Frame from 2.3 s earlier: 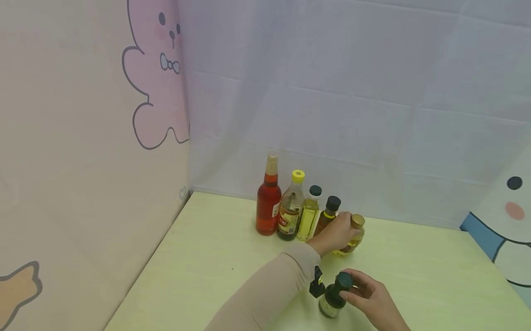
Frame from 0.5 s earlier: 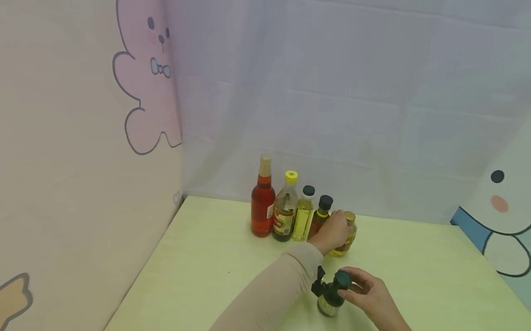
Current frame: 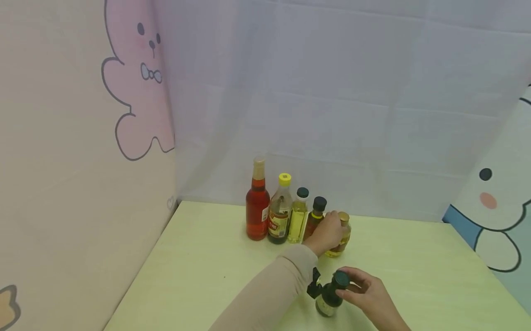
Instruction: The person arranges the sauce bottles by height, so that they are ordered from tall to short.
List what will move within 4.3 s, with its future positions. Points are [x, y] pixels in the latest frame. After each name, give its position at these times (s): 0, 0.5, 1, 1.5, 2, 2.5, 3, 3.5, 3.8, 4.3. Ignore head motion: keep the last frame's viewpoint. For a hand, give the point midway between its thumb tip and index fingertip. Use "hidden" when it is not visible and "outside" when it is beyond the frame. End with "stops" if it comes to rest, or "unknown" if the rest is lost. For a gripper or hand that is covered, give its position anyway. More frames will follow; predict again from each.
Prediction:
small dark bottle with green cap: [332, 294] [339, 290] [346, 281] [353, 268] [357, 255] [359, 249] [357, 245] [357, 243] stops
right hand: [335, 279] [342, 274] [349, 266] [357, 252] [362, 240] [363, 234] [362, 230] [360, 228] stops

